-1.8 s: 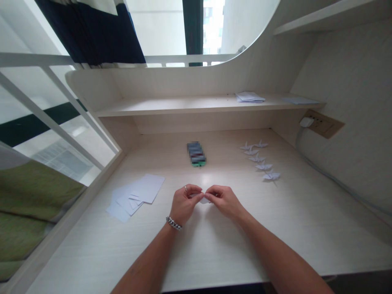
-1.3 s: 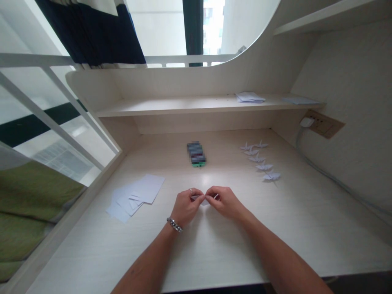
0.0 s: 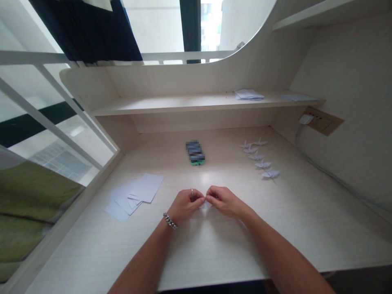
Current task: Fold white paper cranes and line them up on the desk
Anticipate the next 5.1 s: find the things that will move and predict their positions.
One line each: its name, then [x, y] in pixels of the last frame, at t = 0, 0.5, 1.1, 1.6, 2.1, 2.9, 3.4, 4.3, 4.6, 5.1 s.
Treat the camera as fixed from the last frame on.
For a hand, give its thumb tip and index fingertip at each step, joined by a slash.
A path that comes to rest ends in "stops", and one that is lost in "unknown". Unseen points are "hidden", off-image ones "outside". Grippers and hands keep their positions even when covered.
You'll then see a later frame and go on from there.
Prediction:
folded white paper crane: [206, 203] [209, 197] [205, 196] [205, 195] [204, 192] [203, 188] [203, 189] [204, 194] [205, 195] [206, 196]
left hand: [204, 199]/[205, 204] [199, 197]/[199, 200] [204, 192]/[203, 194] [199, 190]/[198, 193] [196, 183]/[197, 187] [208, 196]/[205, 191] [205, 192]/[203, 186] [206, 194]/[203, 192] stops
right hand: [207, 198]/[207, 202] [213, 191]/[214, 196] [208, 191]/[208, 195] [214, 192]/[213, 195] [207, 191]/[208, 197] [207, 191]/[206, 190] [207, 190]/[204, 186] [205, 193]/[203, 191] stops

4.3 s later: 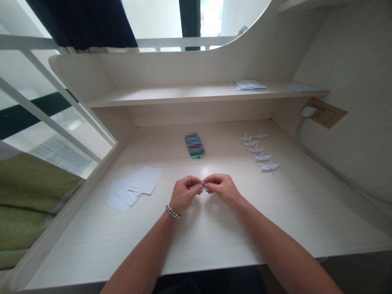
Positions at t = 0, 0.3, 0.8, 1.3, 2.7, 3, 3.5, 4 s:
left hand: [205, 185]/[202, 184] [204, 185]/[202, 185] [203, 186]/[203, 186] [204, 183]/[203, 184] [204, 186]/[200, 182] [202, 184]/[197, 181] [200, 182]/[199, 176] [204, 188]/[200, 183]
right hand: [204, 185]/[202, 183] [205, 185]/[203, 183] [204, 183]/[203, 184] [203, 183]/[202, 184] [204, 185]/[205, 181] [207, 180]/[207, 175] [206, 183]/[207, 180] [209, 188]/[206, 186]

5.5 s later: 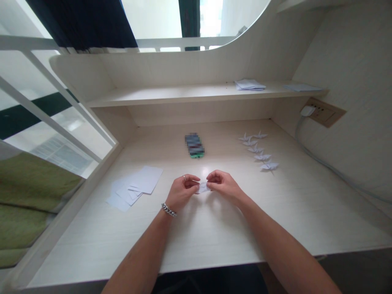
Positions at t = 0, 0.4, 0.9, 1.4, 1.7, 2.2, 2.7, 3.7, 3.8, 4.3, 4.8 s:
right hand: [209, 185]/[208, 180] [208, 183]/[208, 177] [205, 182]/[207, 172] [205, 184]/[202, 176] [211, 173]/[207, 176] [205, 184]/[205, 185] [205, 187]/[205, 185] [206, 185]/[203, 183] [205, 185]/[203, 183] [205, 185]/[206, 183] [204, 185]/[203, 186]

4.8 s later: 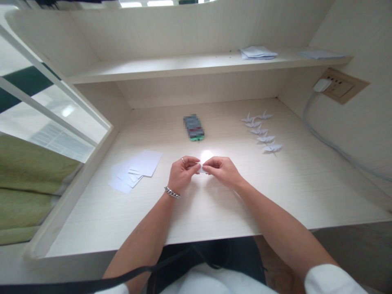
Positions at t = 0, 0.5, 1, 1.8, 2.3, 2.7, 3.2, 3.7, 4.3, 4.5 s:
folded white paper crane: [202, 168] [202, 168] [202, 169] [201, 167] [202, 168] [203, 172] [205, 173] [204, 178] [206, 172] [206, 174]
left hand: [202, 165]/[199, 162] [202, 166]/[199, 161] [202, 166]/[202, 163] [199, 163]/[195, 161] [203, 165]/[198, 162] [202, 171]/[203, 173] [200, 170]/[200, 174] [202, 176]/[203, 179] [200, 170]/[200, 172] [205, 171]/[203, 176]
right hand: [204, 168]/[202, 169] [204, 166]/[203, 168] [203, 167]/[203, 170] [206, 164]/[205, 165] [204, 168]/[204, 172] [205, 171]/[203, 175] [214, 169]/[210, 173] [208, 175]/[207, 179] [211, 169]/[212, 173] [207, 172]/[208, 176]

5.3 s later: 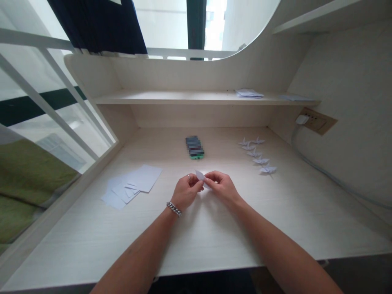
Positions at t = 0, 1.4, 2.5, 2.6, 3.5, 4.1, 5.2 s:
folded white paper crane: [202, 178] [203, 176] [203, 168] [201, 166] [207, 170] [203, 171] [201, 179]
left hand: [205, 181]/[204, 183] [202, 178]/[199, 177] [200, 172]/[202, 171] [199, 172]/[201, 170] [203, 178]/[202, 175] [202, 176]/[202, 176] [202, 176]/[200, 180]
right hand: [205, 179]/[204, 180] [204, 178]/[203, 180] [204, 171]/[200, 171] [203, 170]/[198, 169] [207, 170]/[209, 170] [202, 174]/[202, 173] [200, 178]/[202, 178]

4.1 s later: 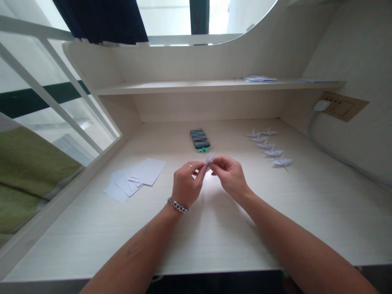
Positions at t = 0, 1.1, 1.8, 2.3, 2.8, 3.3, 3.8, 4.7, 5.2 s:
folded white paper crane: [209, 162] [207, 171] [208, 171] [208, 171] [208, 173] [209, 172] [209, 172] [207, 174] [210, 170]
left hand: [208, 167]/[208, 167] [208, 168]/[206, 172] [211, 170]/[207, 173] [213, 169]/[208, 173] [212, 170]/[207, 175] [212, 172]/[207, 175] [212, 172]/[209, 174] [215, 172]/[207, 175] [215, 174]/[209, 176]

